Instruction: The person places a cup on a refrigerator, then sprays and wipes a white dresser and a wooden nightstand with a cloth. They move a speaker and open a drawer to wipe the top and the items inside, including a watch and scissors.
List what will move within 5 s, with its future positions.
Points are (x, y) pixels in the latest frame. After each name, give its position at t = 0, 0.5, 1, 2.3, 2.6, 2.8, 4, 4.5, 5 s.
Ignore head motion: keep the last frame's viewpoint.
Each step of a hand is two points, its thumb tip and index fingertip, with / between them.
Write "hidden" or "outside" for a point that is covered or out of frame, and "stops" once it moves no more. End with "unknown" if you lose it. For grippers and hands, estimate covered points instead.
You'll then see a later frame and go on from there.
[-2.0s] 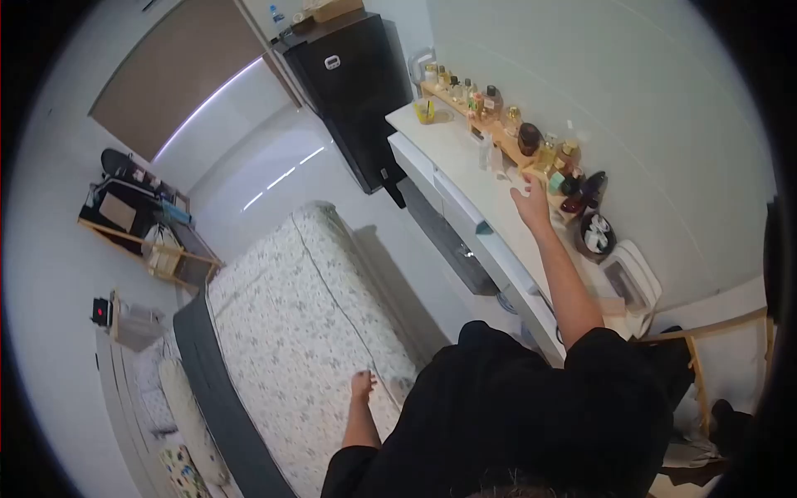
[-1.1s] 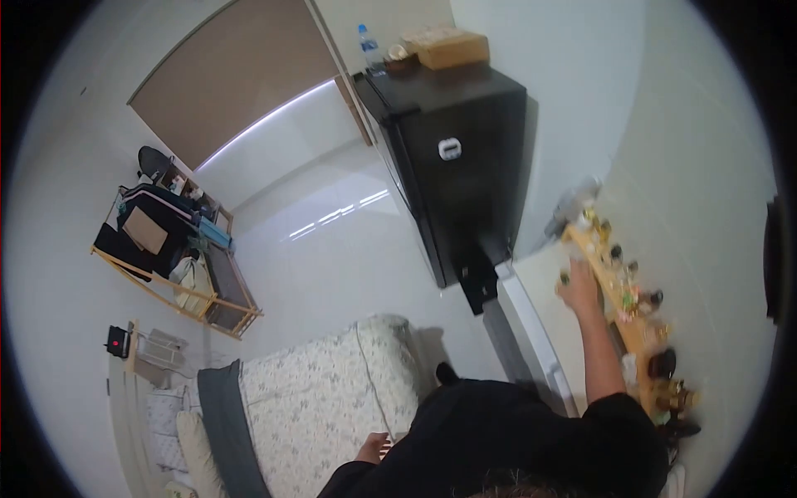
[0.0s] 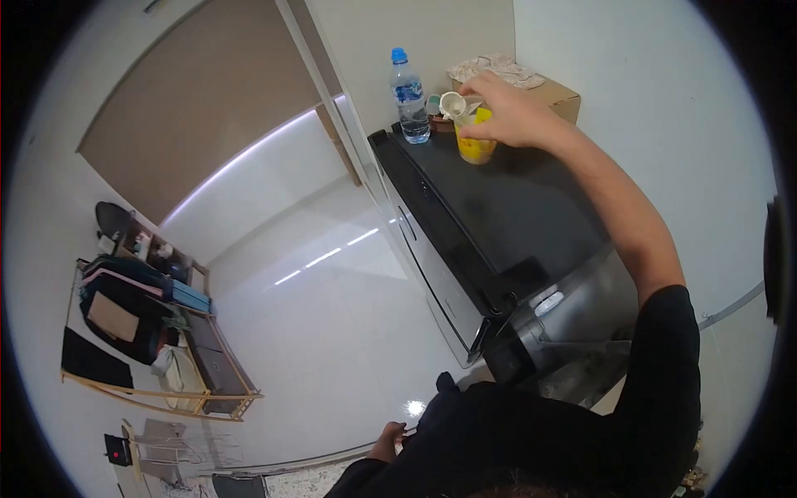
yellow plastic cup with straw: (476, 137) (433, 138) (435, 132) stops
small clear spray bottle: (651, 475) (651, 475) (651, 475) (651, 475) (651, 475) (651, 480) (615, 407) (600, 385) (683, 428)
white wiping cloth: (660, 473) (660, 473) (660, 473) (660, 473) (660, 473) (660, 473) (618, 394) (590, 370) (588, 351)
left hand: (405, 422)/(404, 428) (393, 367)/(393, 372) (402, 369)/(399, 374) (455, 379)/(452, 379) (511, 411)/(503, 408) (548, 423)/(536, 418) (616, 412)/(613, 391) (589, 375)/(600, 357) (594, 343)/(582, 350)
right hand: (469, 129)/(468, 94) (421, 129)/(429, 105) (447, 134)/(445, 112) unknown

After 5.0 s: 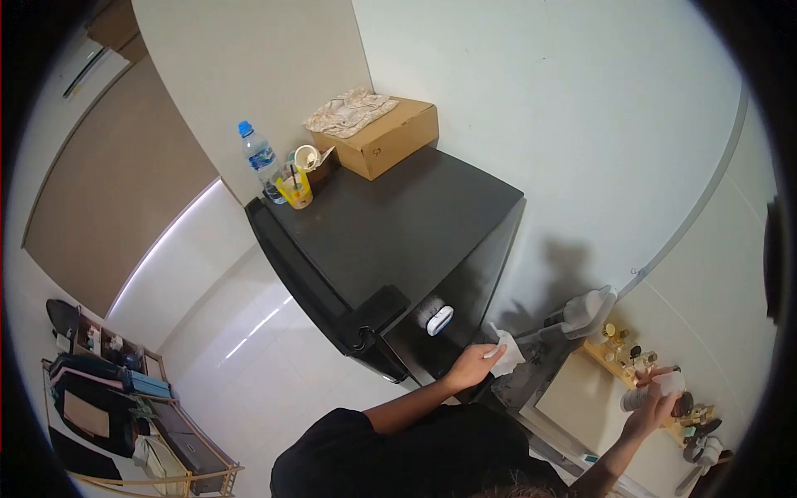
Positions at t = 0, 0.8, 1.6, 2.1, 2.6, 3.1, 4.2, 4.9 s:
small clear spray bottle: (645, 396) (567, 349) (555, 370) (578, 416) (579, 442) (615, 476) outside (576, 429)
white wiping cloth: (506, 354) (496, 360) (492, 368) (516, 368) (546, 401) (570, 427) (617, 422) (610, 426)
left hand: (505, 346)/(498, 355) (497, 353)/(489, 359) (491, 366)/(490, 370) (520, 364)/(514, 369) (552, 398)/(549, 401) (579, 427)/(569, 429) (610, 452)/(619, 421) (579, 444)/(588, 426)
right hand: (652, 380)/(655, 372) (553, 366)/(560, 364) (542, 375)/(549, 373) (572, 410)/(587, 407) (579, 437)/(583, 438) (626, 461)/(625, 463) (622, 485)/(621, 486) (602, 435)/(617, 418)

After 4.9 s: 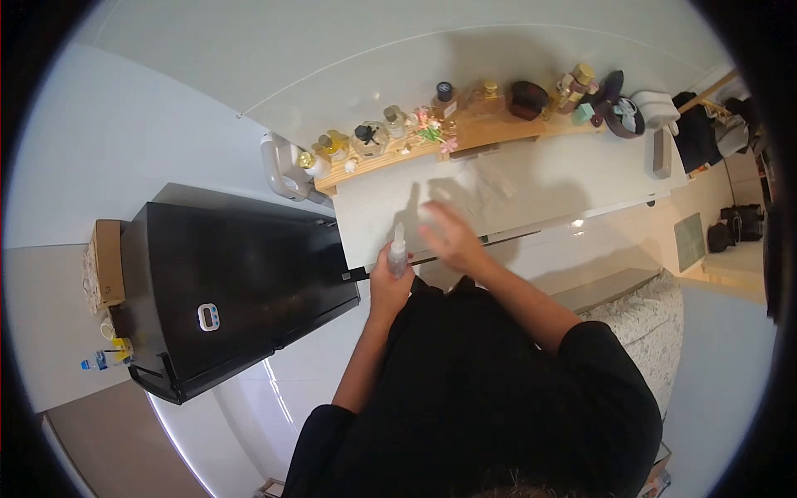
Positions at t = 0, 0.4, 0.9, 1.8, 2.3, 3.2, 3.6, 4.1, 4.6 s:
small clear spray bottle: (397, 253) (332, 272) (327, 255) (332, 251) (347, 242) (489, 218) (507, 207) (505, 204) (420, 275)
white wiping cloth: (432, 214) (357, 221) (425, 203) (405, 233) (447, 197) (610, 162) (631, 159) (621, 158) (412, 207)
left hand: (410, 266)/(400, 242) (350, 277)/(339, 263) (341, 261)/(335, 248) (347, 254)/(343, 252) (363, 244)/(356, 247) (499, 229)/(494, 196) (518, 215)/(506, 182) (515, 212)/(501, 180) (430, 270)/(414, 259)
right hand: (425, 234)/(426, 202) (350, 261)/(344, 226) (405, 224)/(415, 189) (399, 255)/(402, 221) (428, 216)/(437, 186) (591, 163)/(606, 147) (619, 161)/(631, 145) (613, 167)/(619, 144) (422, 231)/(399, 212)

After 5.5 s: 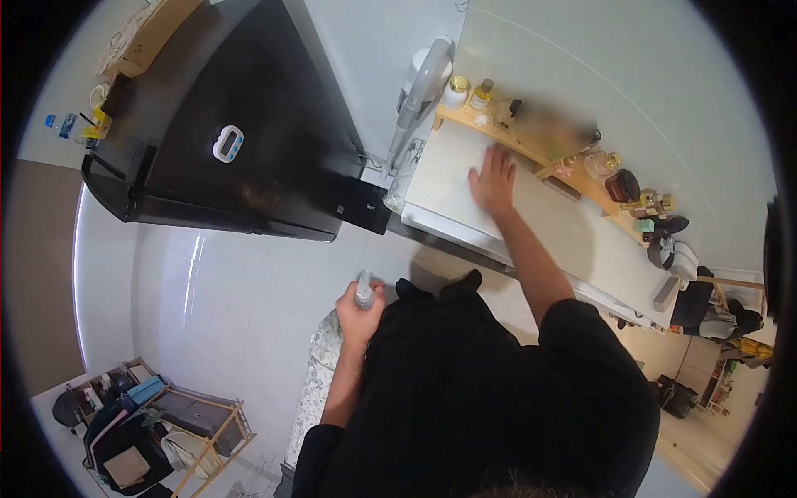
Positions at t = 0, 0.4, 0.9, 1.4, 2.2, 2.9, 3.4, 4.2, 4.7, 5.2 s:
small clear spray bottle: (364, 291) (371, 291) (380, 274) (405, 261) (541, 260) (572, 270) (581, 271) (480, 324) (365, 343) (349, 375)
white wiping cloth: (496, 164) (462, 147) (485, 155) (581, 238) (622, 269) (655, 318) (672, 294) (503, 194) (212, 70) (167, 83)
beige rectangular speaker: (666, 294) (666, 294) (666, 294) (666, 294) (666, 294) (666, 294) (661, 295) (489, 185) (207, 69) (163, 85)
left hand: (378, 288)/(375, 289) (384, 290)/(380, 290) (394, 272)/(391, 271) (419, 263)/(416, 263) (543, 271)/(546, 248) (574, 278)/(579, 252) (583, 285)/(582, 256) (491, 329)/(477, 318) (377, 341)/(362, 333) (357, 369)/(350, 366)
right hand: (474, 172)/(491, 148) (447, 159)/(455, 133) (471, 164)/(479, 138) (568, 248)/(581, 229) (613, 276)/(625, 259) (651, 317)/(657, 314) (667, 303)/(668, 291) (497, 204)/(495, 177) (190, 86)/(186, 56) (154, 98)/(159, 78)

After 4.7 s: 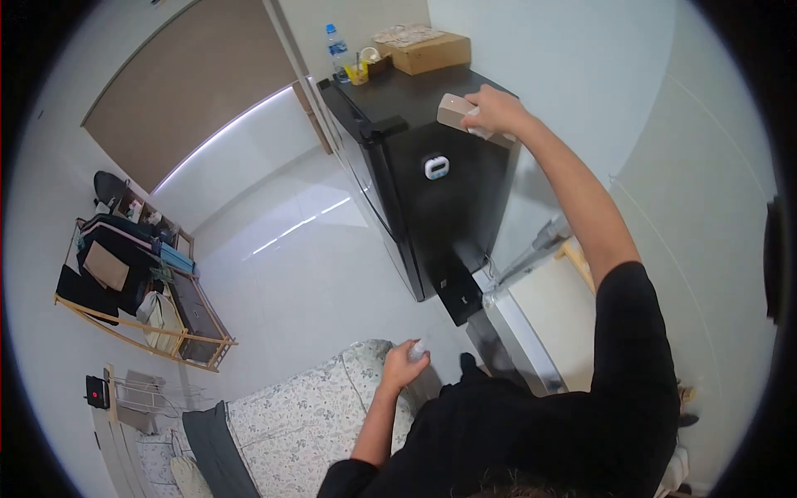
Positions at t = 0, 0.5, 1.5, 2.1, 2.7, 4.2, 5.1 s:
small clear spray bottle: (417, 351) (377, 370) (479, 365) (575, 456) (593, 463) (581, 450) (424, 374)
white wiping cloth: (477, 123) (430, 99) (561, 335) outside outside (619, 426) (534, 318)
beige rectangular speaker: (473, 120) (425, 98) (432, 95) stops
left hand: (428, 355)/(420, 345) (388, 371)/(383, 367) (485, 375)/(483, 366) (574, 463)/(583, 450) (589, 469)/(594, 460) (577, 455)/(591, 437) (432, 379)/(427, 366)
right hand: (464, 121)/(468, 102) (418, 100)/(426, 91) (536, 349)/(553, 329) outside (639, 497)/(651, 495) (599, 438)/(617, 419) (530, 328)/(526, 312)

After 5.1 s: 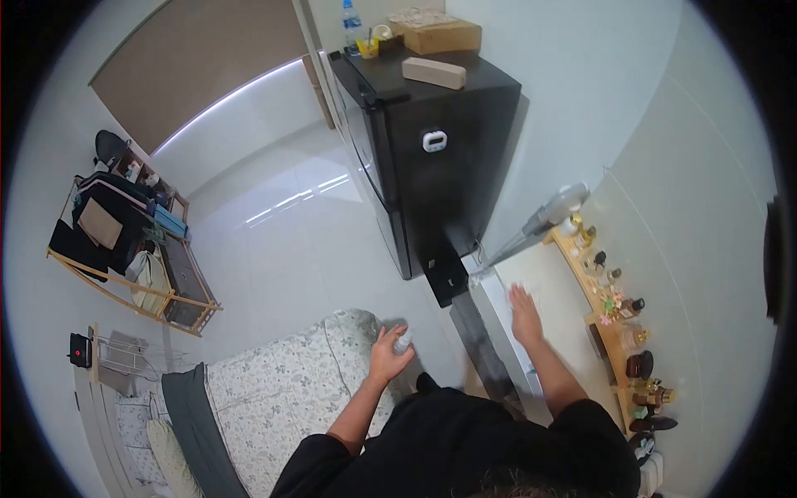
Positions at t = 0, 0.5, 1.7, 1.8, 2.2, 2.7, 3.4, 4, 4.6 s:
small clear spray bottle: (403, 341) (336, 370) outside outside outside outside hidden hidden hidden
white wiping cloth: (518, 299) (477, 95) (270, 456) (308, 488) outside outside outside outside outside
beige rectangular speaker: (433, 72) (433, 72) (222, 450) (276, 488) outside outside outside outside outside
left hand: (411, 347)/(406, 334) (346, 369)/(334, 362) outside outside outside outside unknown
right hand: (513, 308)/(510, 292) (470, 87)/(490, 72) (245, 467)/(235, 453) outside/(285, 489) outside outside outside outside outside

